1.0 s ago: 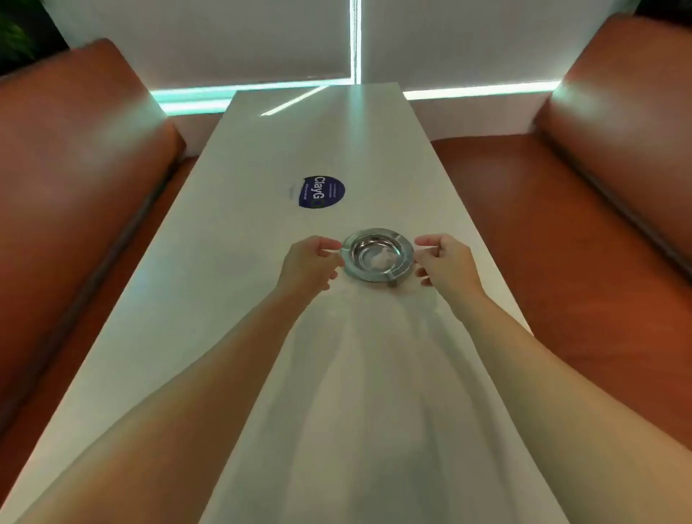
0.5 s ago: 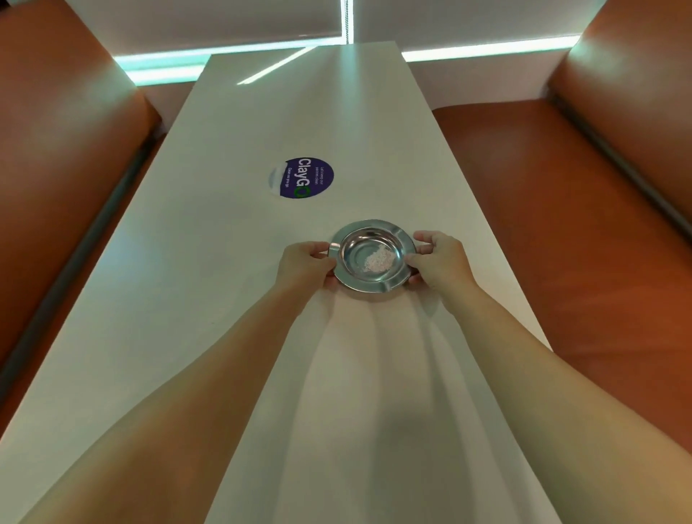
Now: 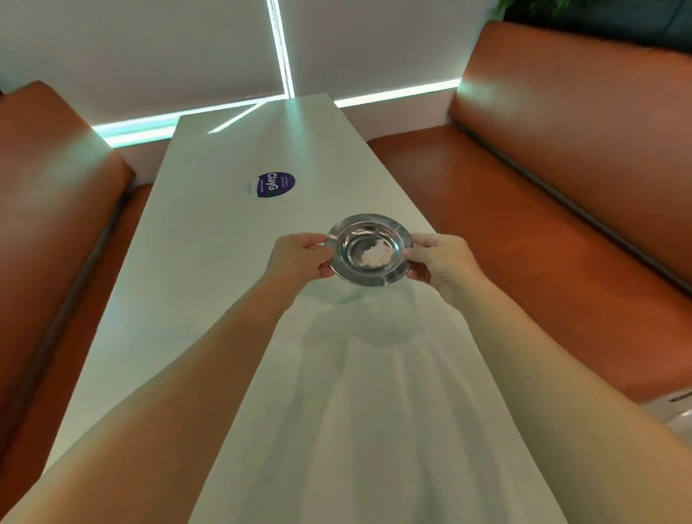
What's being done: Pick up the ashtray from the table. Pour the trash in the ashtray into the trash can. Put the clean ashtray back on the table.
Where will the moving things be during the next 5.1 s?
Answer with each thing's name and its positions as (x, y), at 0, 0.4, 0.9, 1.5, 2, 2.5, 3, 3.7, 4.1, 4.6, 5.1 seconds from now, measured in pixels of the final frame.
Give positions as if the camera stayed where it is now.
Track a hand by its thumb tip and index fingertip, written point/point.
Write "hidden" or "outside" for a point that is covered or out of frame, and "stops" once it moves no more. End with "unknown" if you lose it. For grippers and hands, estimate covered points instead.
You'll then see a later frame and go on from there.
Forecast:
round metal ashtray: (369, 250) (589, 402) outside (600, 476) (531, 457) (523, 455) (494, 439) (491, 446) (497, 451) (528, 428) outside
crumpled white paper scrap: (376, 255) (596, 413) outside (606, 480) (534, 459) (528, 459) (489, 437) hidden hidden hidden hidden
white trash can swing lid: hidden (512, 439) (512, 439) (512, 439) (497, 409) (495, 397) (497, 395) (501, 398) (503, 399) (528, 434) (528, 434)
left hand: (330, 253)/(329, 239) (526, 390)/(509, 355) outside/(688, 418) (555, 439)/(554, 420) (490, 416)/(475, 381) (490, 416)/(471, 374) (489, 416)/(471, 373) (489, 416)/(471, 374) (489, 416)/(472, 374) (498, 412)/(497, 412) outside
right hand: (402, 256)/(398, 242) (651, 428)/(647, 410) outside (632, 484)/(625, 473) (548, 461)/(552, 456) (539, 459)/(543, 455) (506, 435)/(503, 430) (503, 445)/(493, 441) (509, 442)/(500, 439) (551, 426)/(553, 426) outside

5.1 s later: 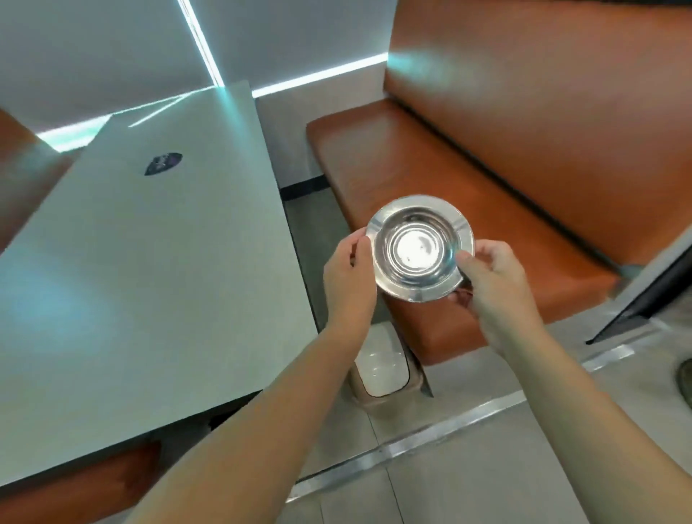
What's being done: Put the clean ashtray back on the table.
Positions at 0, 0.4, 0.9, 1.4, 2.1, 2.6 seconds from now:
round metal ashtray: (418, 247) (199, 248) outside (23, 151) (137, 151) (159, 158)
left hand: (366, 234)/(374, 224) (108, 246)/(116, 228) outside outside (112, 155)/(117, 157) (135, 162)/(138, 162)
right hand: (458, 246)/(461, 243) (262, 240)/(260, 236) (9, 199)/(21, 198) (59, 139)/(64, 139) (158, 145)/(150, 143) (179, 157)/(176, 159)

